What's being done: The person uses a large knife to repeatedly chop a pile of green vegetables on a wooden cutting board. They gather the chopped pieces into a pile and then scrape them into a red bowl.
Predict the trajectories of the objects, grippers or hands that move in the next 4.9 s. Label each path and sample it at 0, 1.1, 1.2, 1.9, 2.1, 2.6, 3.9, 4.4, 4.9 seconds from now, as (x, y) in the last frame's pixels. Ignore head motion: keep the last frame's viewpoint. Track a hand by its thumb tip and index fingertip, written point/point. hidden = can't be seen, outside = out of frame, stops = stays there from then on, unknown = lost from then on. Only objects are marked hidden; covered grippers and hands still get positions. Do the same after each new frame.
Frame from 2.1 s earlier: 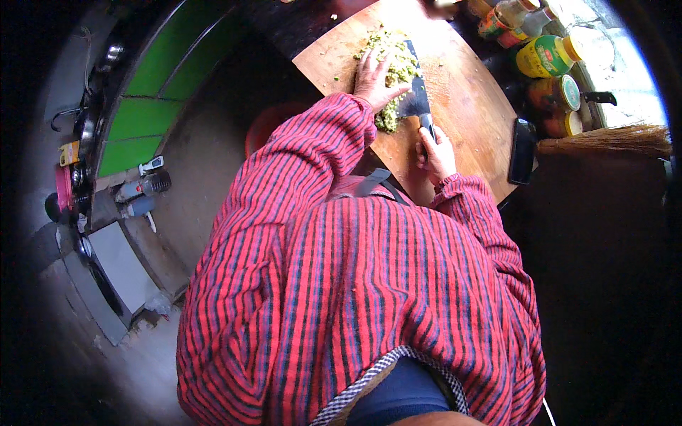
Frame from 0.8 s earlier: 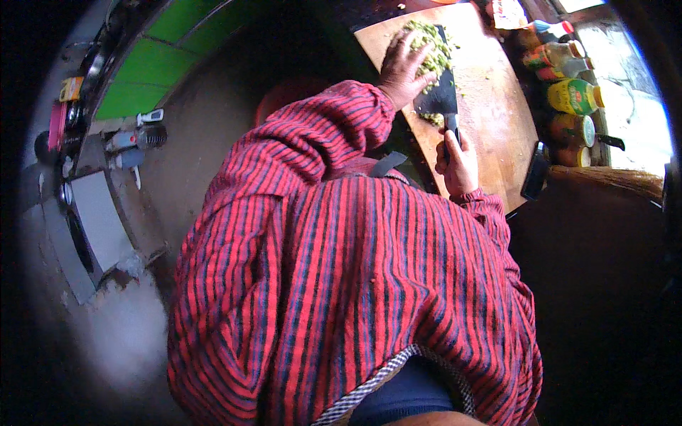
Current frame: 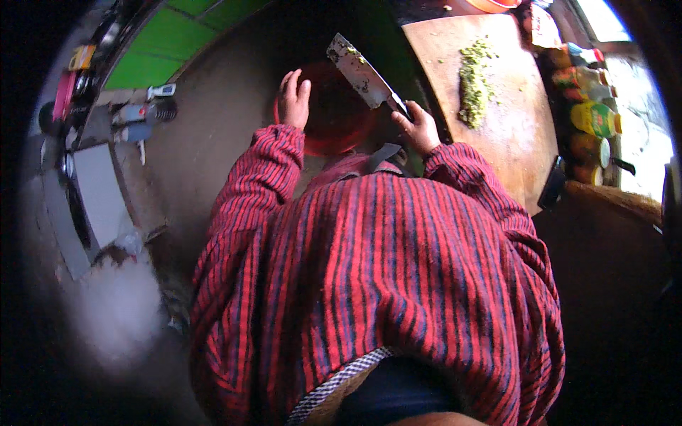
steel cleaver with black handle: (364, 77) (465, 79) (467, 82) (447, 83) (457, 88) (359, 58) (446, 116) (380, 67) (354, 77)
pile of chopped green vegetables: (474, 83) (431, 84) (431, 84) (426, 81) (430, 84) (442, 95) (442, 81) (372, 63) (340, 57)
left hand: (307, 82)/(300, 70) (419, 62)/(413, 35) (418, 61)/(410, 34) (444, 62)/(433, 38) (456, 59)/(446, 35) (304, 29)/(302, 7) (454, 109)/(448, 72) (365, 57)/(349, 30) (357, 102)/(350, 68)
right hand: (394, 115)/(402, 107) (493, 111)/(491, 115) (495, 116)/(492, 120) (457, 123)/(451, 129) (469, 123)/(459, 129) (389, 111)/(397, 97) (440, 156)/(436, 160) (400, 125)/(409, 115) (378, 104)/(377, 115)

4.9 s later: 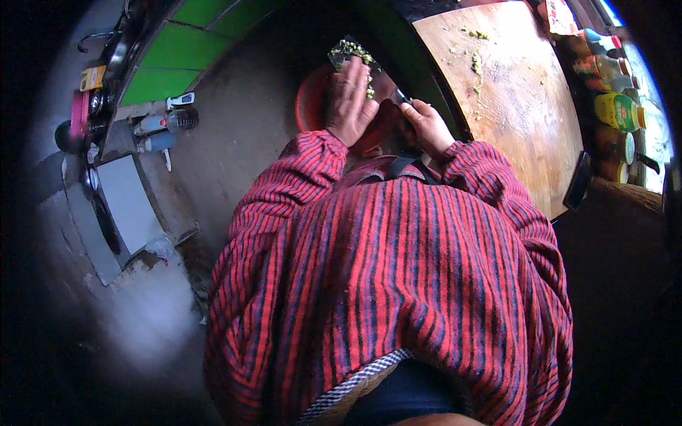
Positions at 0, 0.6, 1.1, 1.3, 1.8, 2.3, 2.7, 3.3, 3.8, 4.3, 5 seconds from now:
steel cleaver with black handle: (373, 77) (372, 101) (378, 99) (367, 95) (356, 113) (458, 69) (536, 142) (495, 99) (534, 82) (540, 60) (468, 21)
left hand: (378, 104)/(366, 69) (357, 100)/(347, 63) (375, 109)/(364, 66) (338, 84)/(318, 60) (386, 142)/(398, 96) (321, 84)/(322, 82) (322, 86)/(328, 71) (328, 93)/(332, 77) unknown
right hand: (401, 103)/(400, 114) (418, 123)/(409, 132) (412, 121)/(414, 125) (407, 129)/(411, 120) (417, 135)/(403, 118) (461, 136)/(469, 126) (513, 177)/(521, 181) (482, 139)/(491, 136) (514, 114)/(524, 117) (527, 91)/(534, 92) (488, 64)/(495, 63)

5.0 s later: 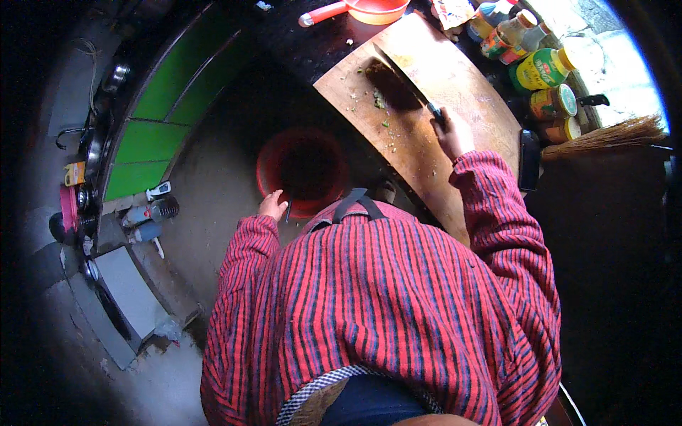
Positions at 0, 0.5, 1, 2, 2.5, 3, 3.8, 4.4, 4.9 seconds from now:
steel cleaver with black handle: (403, 78) (403, 85) (365, 116) (391, 121) (456, 127) (457, 129) (476, 126) (417, 97) (442, 56)
left hand: (285, 204)/(280, 189) (285, 203)/(278, 189) (277, 201)/(269, 186) (284, 190)/(277, 173) (286, 189)/(279, 171) (286, 186)/(279, 169) (285, 186)/(279, 168) (285, 194)/(276, 177) (280, 210)/(269, 197)
right hand: (433, 121)/(439, 117) (421, 122)/(428, 119) (386, 162)/(393, 150) (410, 172)/(415, 163) (459, 170)/(464, 163) (457, 177)/(465, 170) (467, 170)/(473, 167) (413, 139)/(423, 132) (447, 90)/(453, 86)

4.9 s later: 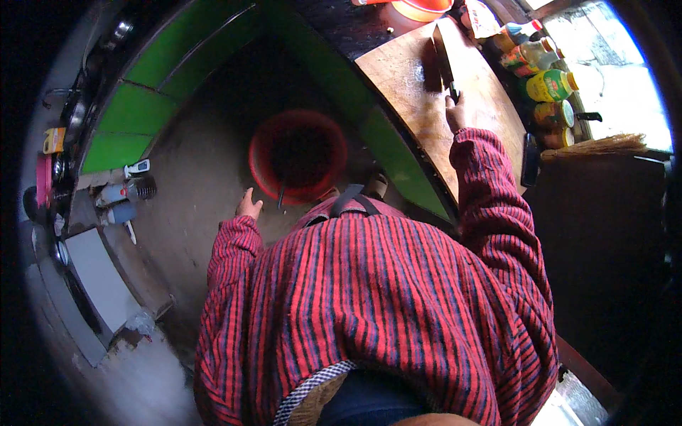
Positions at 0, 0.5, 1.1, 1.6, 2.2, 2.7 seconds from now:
steel cleaver with black handle: (443, 61) (326, 93) (305, 120) (313, 125) (315, 108) (293, 128)
left hand: (260, 201)/(250, 187) (270, 175)/(261, 161) (285, 157)/(306, 133) (273, 163)/(268, 134) (263, 164)/(253, 145) (232, 195)/(213, 179)
right hand: (444, 93)/(450, 91) (357, 128)/(352, 128) (348, 147)/(344, 151) (354, 154)/(354, 154) (355, 139)/(356, 135) (325, 146)/(331, 152)

